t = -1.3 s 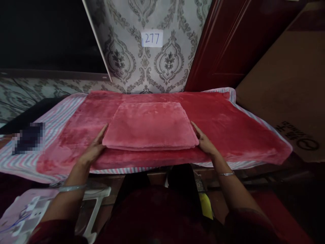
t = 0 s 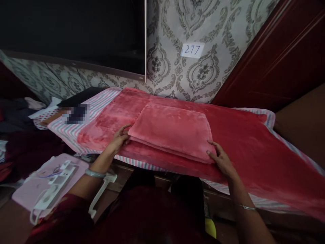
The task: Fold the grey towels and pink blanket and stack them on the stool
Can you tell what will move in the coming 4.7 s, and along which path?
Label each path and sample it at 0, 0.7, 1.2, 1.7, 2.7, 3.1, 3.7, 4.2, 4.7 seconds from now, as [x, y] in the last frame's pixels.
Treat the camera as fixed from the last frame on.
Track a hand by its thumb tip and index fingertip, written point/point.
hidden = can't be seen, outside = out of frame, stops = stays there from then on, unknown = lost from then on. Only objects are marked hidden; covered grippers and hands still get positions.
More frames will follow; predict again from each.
folded pink plush blanket: [173, 131] [172, 130] [171, 129] [173, 128] [196, 111] [172, 136] stops
left hand: [132, 138]/[133, 125] [138, 133]/[136, 128] [127, 135]/[132, 121] [129, 138]/[139, 130] [136, 63]/[140, 58] unknown
right hand: [207, 151]/[207, 141] [206, 149]/[207, 138] [208, 155]/[212, 137] [205, 157]/[210, 142] [270, 87]/[263, 86] [208, 115]/[206, 118] [190, 121]/[192, 117] stops

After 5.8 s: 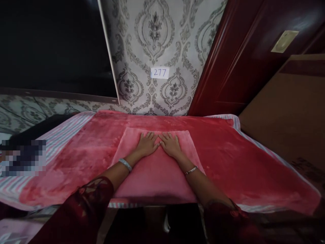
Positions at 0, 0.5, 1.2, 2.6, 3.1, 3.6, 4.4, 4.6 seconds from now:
folded pink plush blanket: [156, 164] [156, 164] [156, 164] [156, 139] [163, 112] [157, 155] stops
left hand: [159, 144]/[157, 136] [159, 143]/[157, 135] [142, 139]/[141, 132] [120, 103]/[117, 101] [110, 82]/[106, 82] [130, 124]/[126, 123] [153, 162]/[152, 148] [157, 164]/[156, 149]
right hand: [161, 142]/[159, 136] [160, 141]/[159, 135] [176, 141]/[177, 135] [195, 117]/[198, 116] [219, 99]/[221, 96] [192, 132]/[192, 129] [169, 165]/[170, 152] [171, 164]/[172, 151]

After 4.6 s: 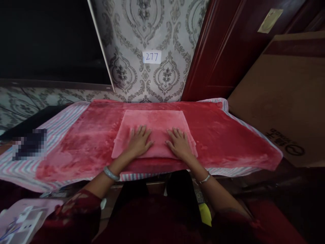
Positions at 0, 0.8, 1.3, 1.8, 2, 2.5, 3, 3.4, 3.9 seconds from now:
left hand: [154, 141]/[152, 130] [156, 130]/[160, 125] [156, 124]/[159, 121] [152, 120]/[155, 116] [144, 119]/[147, 116] [140, 124]/[144, 120] [165, 123]/[166, 119] [167, 125]/[168, 120] [124, 122]/[121, 119]
right hand: [166, 140]/[167, 130] [164, 138]/[161, 130] [155, 156]/[149, 144] [151, 152]/[146, 142] [142, 144]/[137, 135] [135, 167]/[128, 154] [172, 138]/[169, 129] [177, 148]/[174, 139] [188, 130]/[188, 127]

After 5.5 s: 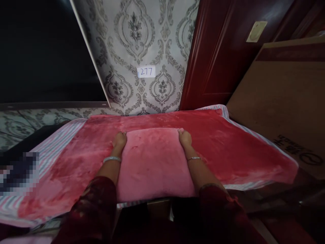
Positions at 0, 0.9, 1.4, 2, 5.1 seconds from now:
folded pink plush blanket: [154, 163] [151, 163] [150, 151] [154, 126] hidden
right hand: [179, 130]/[179, 133] [178, 130]/[177, 132] [185, 116]/[187, 116] [201, 120]/[204, 113] unknown

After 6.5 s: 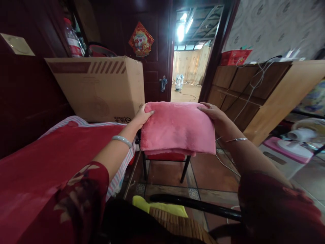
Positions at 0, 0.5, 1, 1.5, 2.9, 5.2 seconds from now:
left hand: [156, 111]/[153, 102] [140, 120]/[135, 112] [26, 222]/[29, 209] unknown
right hand: [196, 107]/[198, 103] [181, 107]/[181, 96] [116, 200]/[106, 194] [53, 230]/[41, 225] [63, 226]/[61, 213] [54, 224]/[49, 213]

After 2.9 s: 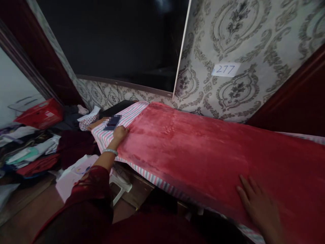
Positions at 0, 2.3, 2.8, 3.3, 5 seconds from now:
left hand: [128, 129]/[125, 130] [194, 134]/[193, 128] [196, 136]/[196, 129] [211, 136]/[212, 129] [263, 175]/[280, 165]
right hand: [239, 188]/[239, 177] [245, 184]/[248, 174] [250, 197]/[251, 185] [307, 202]/[311, 192] outside

